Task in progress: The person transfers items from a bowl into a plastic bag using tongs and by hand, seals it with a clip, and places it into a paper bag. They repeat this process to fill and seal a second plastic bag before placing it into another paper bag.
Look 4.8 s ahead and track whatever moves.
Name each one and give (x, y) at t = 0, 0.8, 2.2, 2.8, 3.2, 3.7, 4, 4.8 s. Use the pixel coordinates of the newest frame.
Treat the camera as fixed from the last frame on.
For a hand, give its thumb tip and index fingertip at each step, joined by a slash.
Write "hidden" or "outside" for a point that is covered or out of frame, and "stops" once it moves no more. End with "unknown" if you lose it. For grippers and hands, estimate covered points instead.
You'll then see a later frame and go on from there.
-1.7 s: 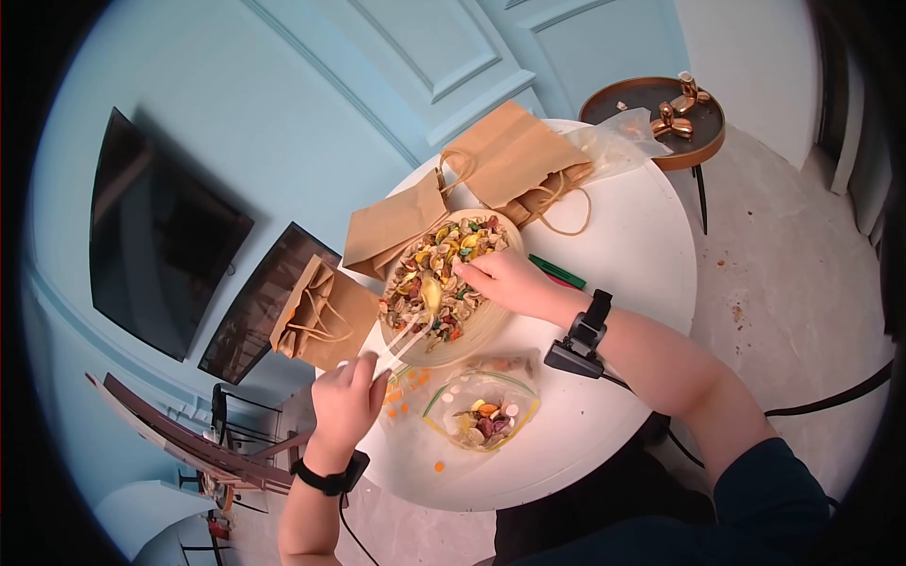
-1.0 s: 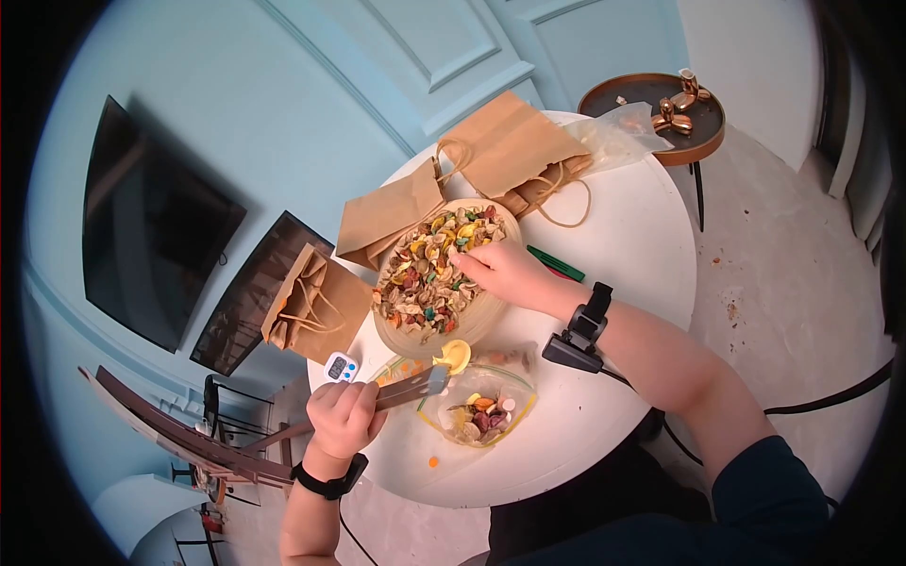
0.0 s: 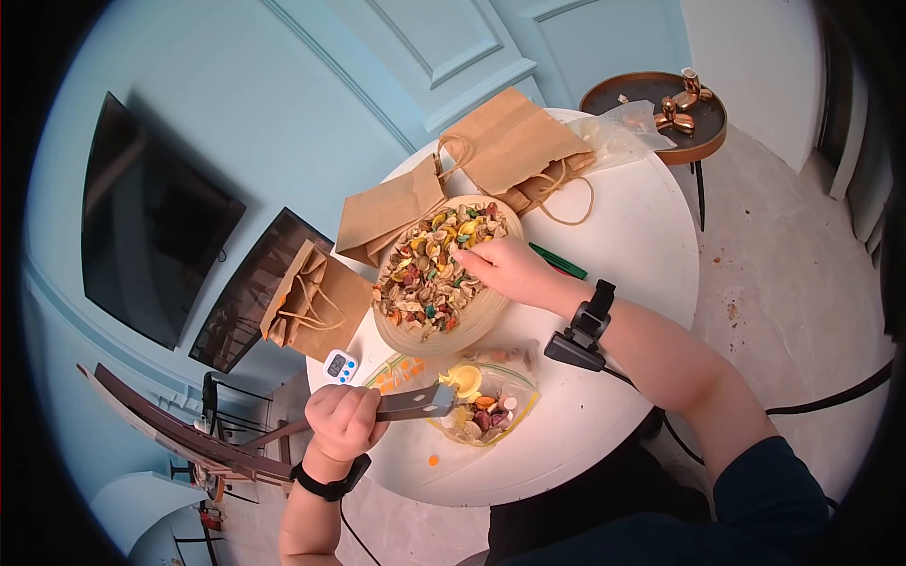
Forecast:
metal tongs: (405, 405) (408, 405) (389, 447) (377, 451) (398, 453) (376, 379) (359, 321) (374, 317)
yellow dried lemon slice: (464, 381) (468, 378) (472, 494) (456, 500) (495, 502) (529, 399) stops
left hand: (380, 405)/(375, 392) (380, 406)/(377, 392) (359, 408)/(360, 402) (361, 410)/(360, 406) (368, 411)/(369, 403) (374, 398)/(357, 371) (371, 343)/(357, 320) (362, 337)/(349, 331)

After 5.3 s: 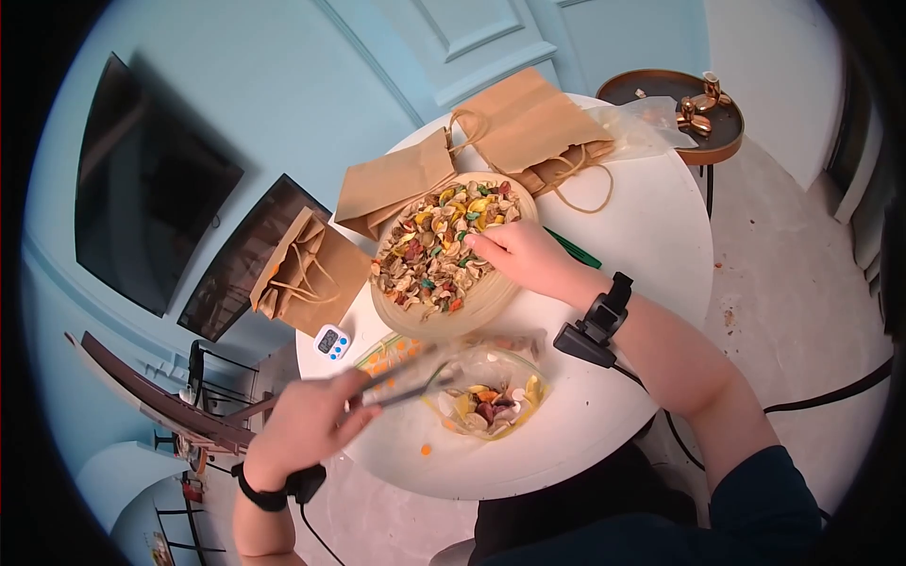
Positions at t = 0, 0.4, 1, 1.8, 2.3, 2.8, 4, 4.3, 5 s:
metal tongs: (396, 382) (362, 299) (366, 291) (369, 319) (388, 279) (383, 333) (404, 277) (399, 369) (402, 291)
left hand: (376, 411)/(362, 389) (359, 315)/(345, 306) (352, 310)/(342, 306) (357, 358)/(345, 337) (378, 292)/(362, 284) (359, 359)/(351, 344) (385, 300)/(370, 291) (377, 397)/(369, 382) (393, 310)/(378, 302)

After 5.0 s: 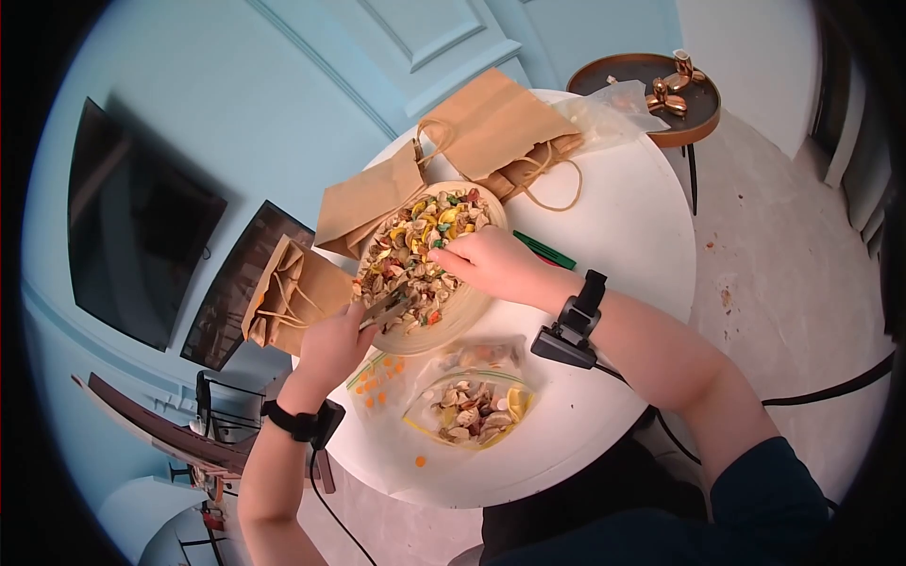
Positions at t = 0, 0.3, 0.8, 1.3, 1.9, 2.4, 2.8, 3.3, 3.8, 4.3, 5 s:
metal tongs: (379, 310) (380, 309) (407, 440) (361, 284) (376, 271) (354, 320) (387, 421) (396, 294) (413, 305) (427, 304) (402, 300)
clear zip bag with orange dots: (469, 399) (469, 399) (469, 399) (469, 399) (469, 399) (469, 399) (469, 399) (469, 399) (469, 399) (471, 398) (374, 353)
left hand: (373, 330)/(358, 323) (369, 328)/(354, 325) (381, 458)/(371, 436) (355, 304)/(338, 295) (365, 293)/(350, 289) (341, 351)/(328, 339) (376, 444)/(362, 422) (377, 314)/(376, 310) (386, 305)/(405, 288) (401, 447)/(411, 431) (319, 437)/(316, 428)
right hand: (434, 257)/(465, 275) (434, 257)/(462, 273) (434, 259)/(461, 274) (434, 259)/(458, 274) (434, 259)/(463, 274) (435, 258)/(464, 274) (435, 259)/(467, 271) (431, 279)/(416, 258) (441, 292)/(434, 268) (418, 300)/(423, 323) (371, 305)/(393, 329)

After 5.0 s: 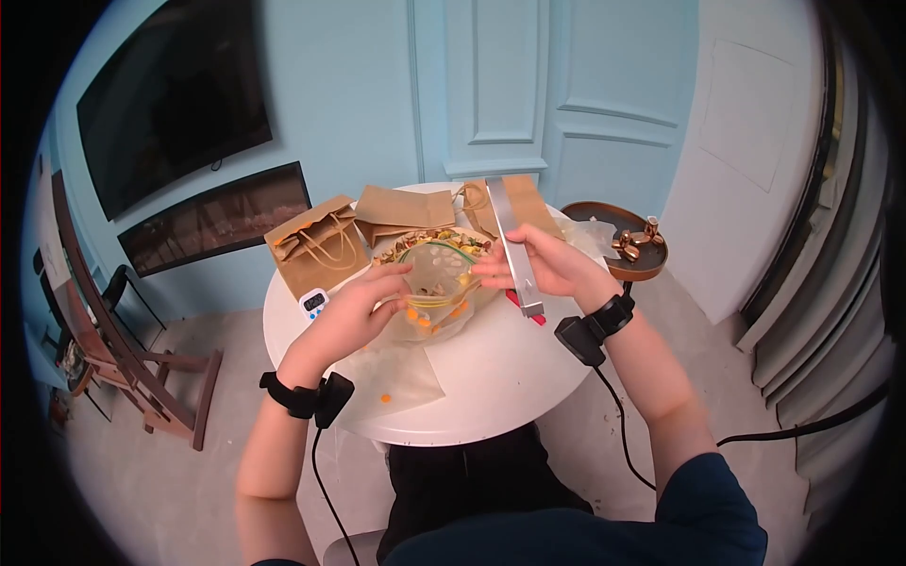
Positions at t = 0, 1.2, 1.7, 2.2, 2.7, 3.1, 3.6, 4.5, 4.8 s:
metal tongs: (512, 248) (527, 226) (495, 230) (499, 211) (503, 229) (471, 228) (471, 227) (471, 211) (457, 224)
clear zip bag with orange dots: (433, 287) (451, 323) (461, 336) (466, 341) stops
left hand: (403, 308)/(403, 302) (417, 304)/(425, 302) (419, 311)/(428, 300) (424, 322)/(438, 307) stops
right hand: (500, 243)/(491, 262) (510, 229)/(511, 227) (482, 241)/(485, 234) (479, 224)/(479, 220) (470, 259)/(466, 239) (457, 244)/(461, 234) (456, 238)/(458, 237) (456, 226)/(456, 215) (444, 242)/(444, 230)

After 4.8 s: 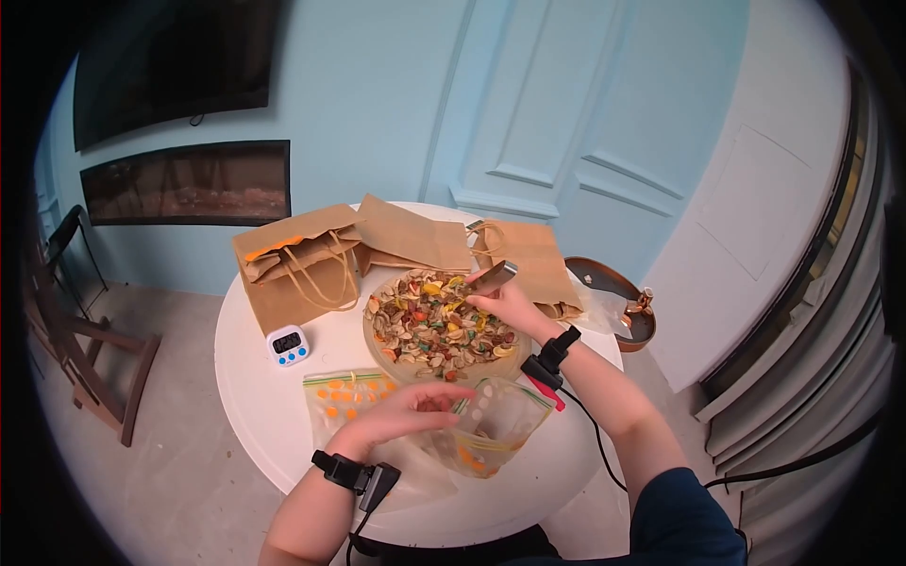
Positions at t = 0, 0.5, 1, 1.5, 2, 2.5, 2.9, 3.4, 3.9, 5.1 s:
metal tongs: (488, 280) (480, 289) (556, 281) (520, 271) (491, 268) (557, 309) (520, 289) (491, 285) (549, 312) (556, 311)
right hand: (470, 299)/(470, 283) (468, 307)/(466, 299) (531, 300)/(523, 292) (501, 288)/(500, 274) (470, 290)/(470, 286) (532, 325)/(522, 319) (502, 307)/(497, 291) (475, 303)/(473, 302) (521, 336)/(511, 328) (528, 329)/(518, 316)

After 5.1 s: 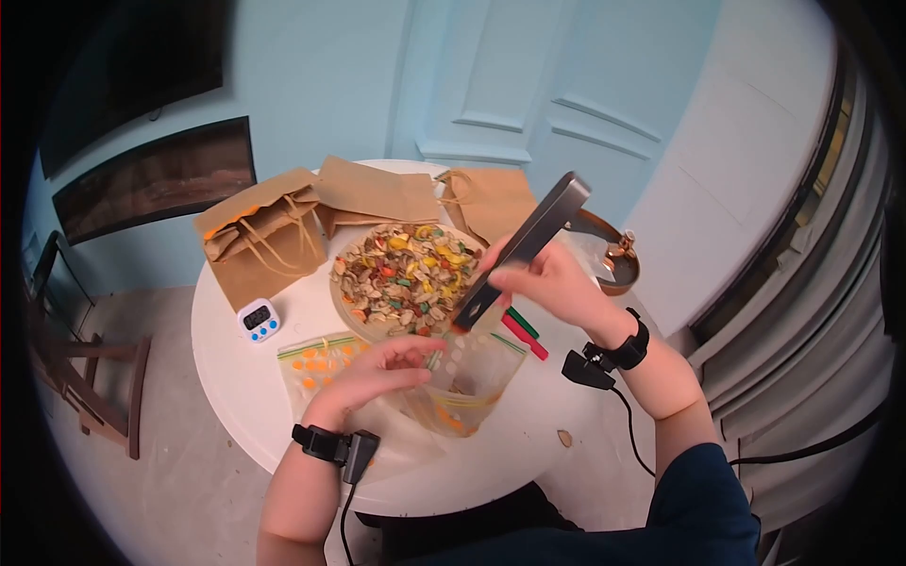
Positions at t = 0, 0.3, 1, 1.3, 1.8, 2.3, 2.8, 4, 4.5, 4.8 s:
metal tongs: (521, 252) (594, 294) (612, 405) (611, 407) (610, 398) (613, 372) (579, 353) (578, 272) (492, 221) (459, 231)
beige dried petal: (565, 439) (565, 439) (565, 439) (567, 432) (563, 425) (544, 388) (542, 393) (508, 342) hidden hidden
right hand: (490, 273)/(480, 259) (554, 336)/(545, 310) (592, 424)/(593, 413) (589, 427)/(589, 419) (590, 411)/(585, 410) (592, 381)/(589, 375) (563, 365)/(563, 358) (556, 282)/(549, 276) (475, 235)/(475, 228) (444, 258)/(448, 253)

